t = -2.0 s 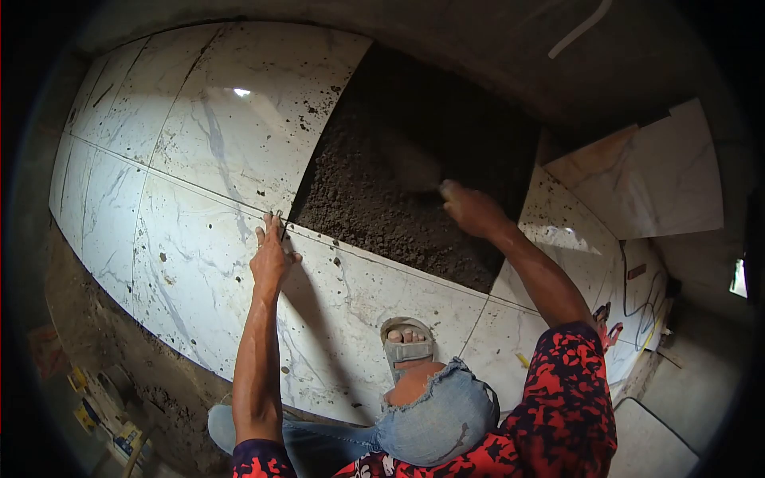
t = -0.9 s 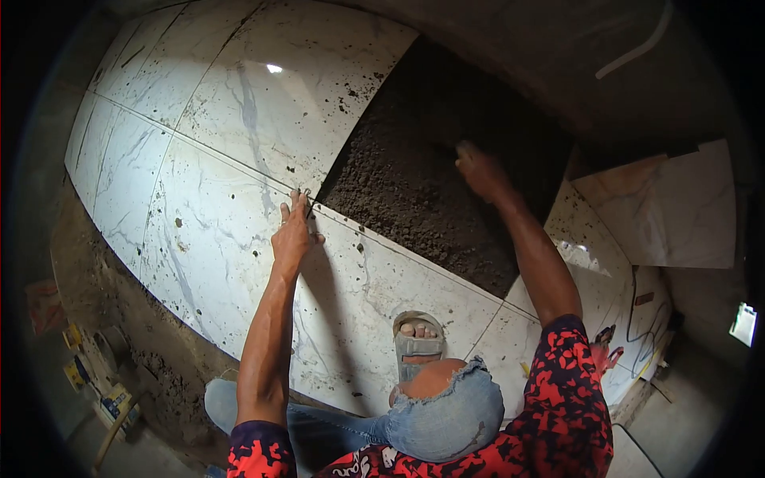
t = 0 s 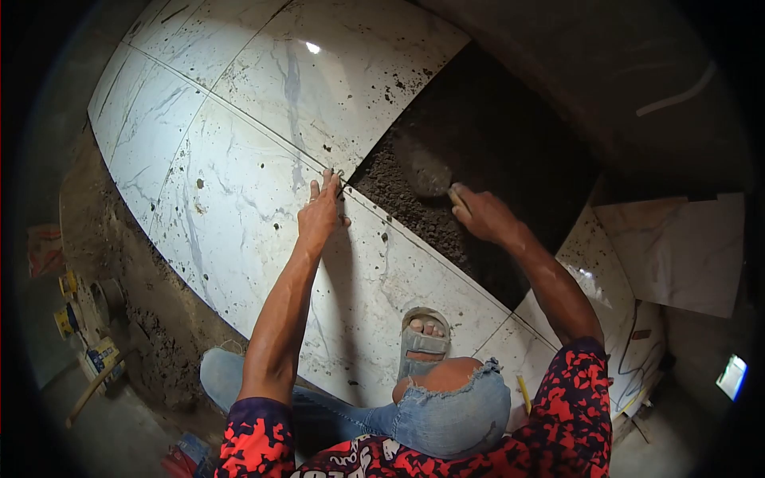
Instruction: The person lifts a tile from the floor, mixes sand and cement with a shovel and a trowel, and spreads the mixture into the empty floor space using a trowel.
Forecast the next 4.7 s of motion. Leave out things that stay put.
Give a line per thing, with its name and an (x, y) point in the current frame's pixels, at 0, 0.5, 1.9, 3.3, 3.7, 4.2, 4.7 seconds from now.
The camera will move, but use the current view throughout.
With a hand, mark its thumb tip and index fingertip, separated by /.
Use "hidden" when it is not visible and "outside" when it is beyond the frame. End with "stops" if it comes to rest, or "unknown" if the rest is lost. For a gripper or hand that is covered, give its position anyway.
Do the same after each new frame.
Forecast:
masonry trowel with wooden handle: (430, 174) (472, 193) (433, 171) (444, 190) (466, 188) (423, 198) (503, 261)
right hand: (457, 208)/(456, 186) (494, 227)/(495, 201) (464, 195)/(460, 175) (470, 220)/(470, 199) (489, 213)/(490, 196) (446, 236)/(447, 214) (503, 301)/(511, 280)

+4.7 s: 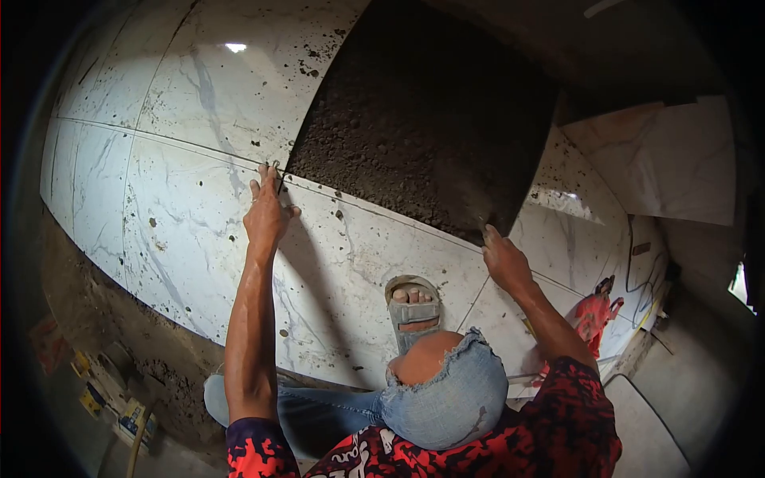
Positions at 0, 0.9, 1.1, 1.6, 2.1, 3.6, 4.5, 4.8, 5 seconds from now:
masonry trowel with wooden handle: (473, 206) (428, 190) (478, 189) (448, 159) (450, 170) (421, 171) (492, 192) (479, 191) (478, 209)
right hand: (483, 248)/(487, 224) (452, 227)/(450, 201) (480, 230)/(481, 209) (455, 208)/(461, 204) (458, 209)/(465, 202) (432, 205)/(446, 200) (495, 226)/(505, 224) (496, 228)/(505, 223) (504, 235)/(513, 227)

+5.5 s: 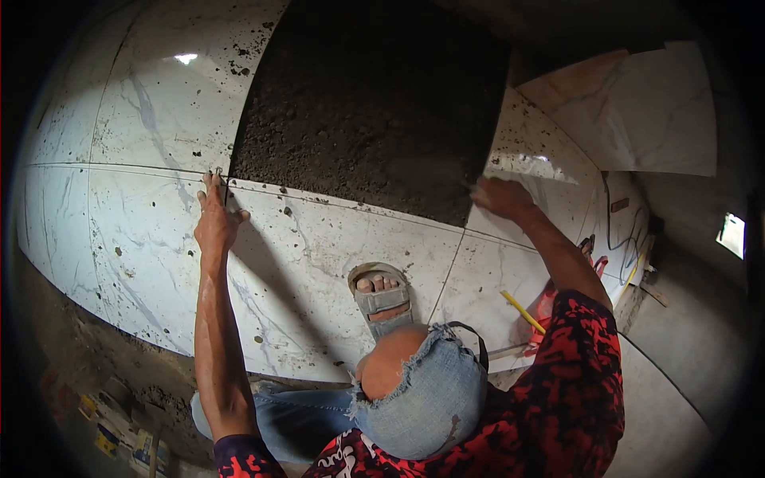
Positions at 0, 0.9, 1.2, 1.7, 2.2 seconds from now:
masonry trowel with wooden handle: (440, 176) (465, 83) (472, 123) (481, 77) (493, 73)
right hand: (476, 194)/(485, 184) (465, 124)/(473, 115) (490, 140)/(490, 142) (476, 88)/(483, 76) (413, 108)/(431, 89)

